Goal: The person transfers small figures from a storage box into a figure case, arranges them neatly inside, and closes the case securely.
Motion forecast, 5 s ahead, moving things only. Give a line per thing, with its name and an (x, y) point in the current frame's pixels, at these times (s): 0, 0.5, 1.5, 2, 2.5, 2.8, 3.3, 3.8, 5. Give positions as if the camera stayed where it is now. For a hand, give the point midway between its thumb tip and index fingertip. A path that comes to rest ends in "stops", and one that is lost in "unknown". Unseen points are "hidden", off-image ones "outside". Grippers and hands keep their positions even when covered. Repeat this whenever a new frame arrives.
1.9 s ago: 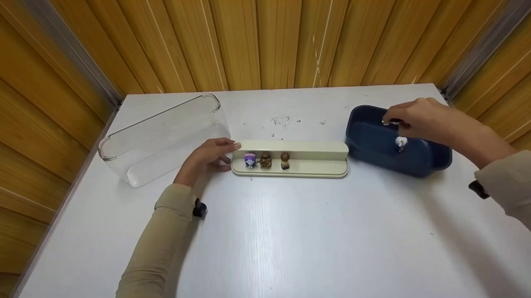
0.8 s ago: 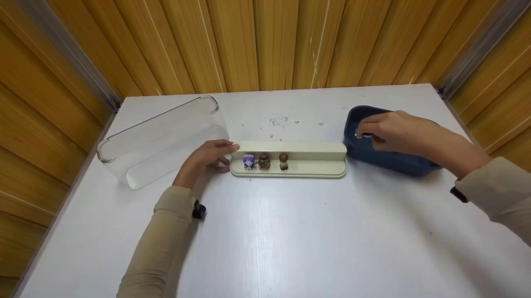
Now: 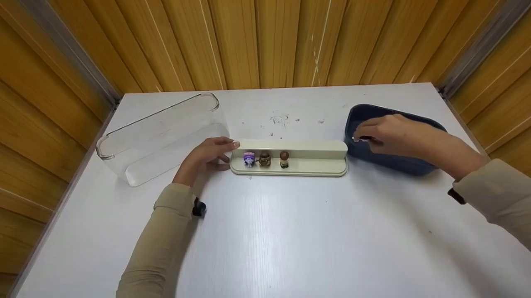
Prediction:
small red, black and white figure: (363, 139) (359, 142) (357, 148) (355, 148) (341, 153) (339, 155) (337, 157) (336, 158) (315, 159)
right hand: (367, 143) (363, 147) (362, 153) (358, 154) (346, 157) (341, 160) (340, 164) (339, 166) (320, 163)

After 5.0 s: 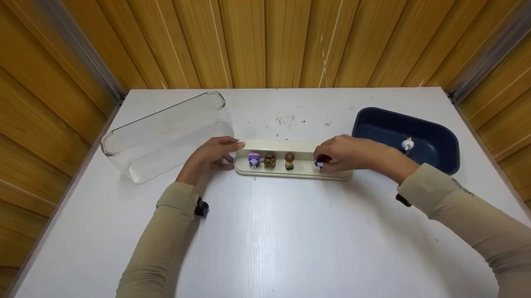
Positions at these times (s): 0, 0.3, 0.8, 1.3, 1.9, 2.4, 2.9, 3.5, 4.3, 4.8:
small red, black and white figure: (320, 162) (315, 165) (307, 165) (305, 163) (308, 164) stops
right hand: (325, 167) (319, 170) (311, 167) (308, 165) (312, 167) (313, 166) (313, 166) (312, 166) (313, 165) (327, 159)

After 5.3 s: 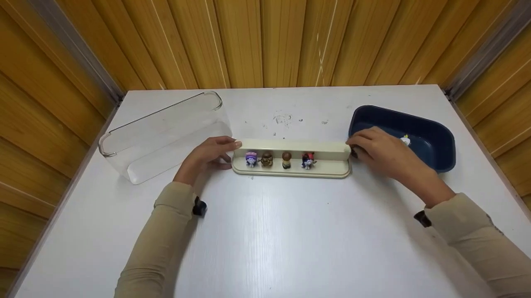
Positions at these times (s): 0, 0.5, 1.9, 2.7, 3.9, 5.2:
right hand: (356, 150) (374, 150) (404, 144) (404, 143) (402, 148) (402, 150)

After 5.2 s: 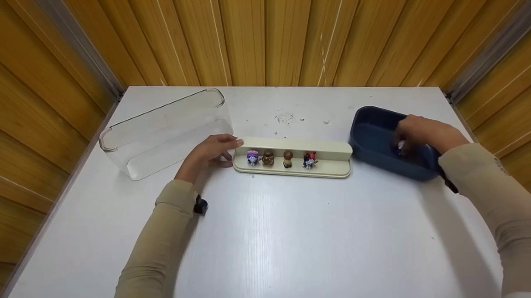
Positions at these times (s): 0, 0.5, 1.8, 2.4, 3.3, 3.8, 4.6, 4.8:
small white figure with yellow trim: (401, 147) (401, 147) (381, 129) (358, 145) (344, 157) (340, 160) (332, 162) (332, 162)
right hand: (402, 152) (402, 153) (380, 135) (359, 149) (348, 163) (343, 166) (333, 168) (332, 168)

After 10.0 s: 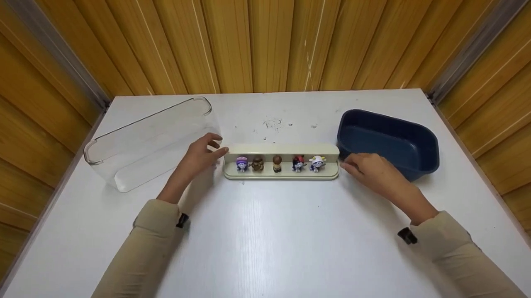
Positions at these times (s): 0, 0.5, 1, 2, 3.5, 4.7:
clear plastic case cover: (154, 144) (154, 144) (154, 142) (154, 142) (161, 120) (235, 130)
left hand: (228, 148) (183, 141) (167, 131) (170, 131) (179, 113) (242, 132)
right hand: (347, 168) (348, 154) (345, 148) (339, 154) stops

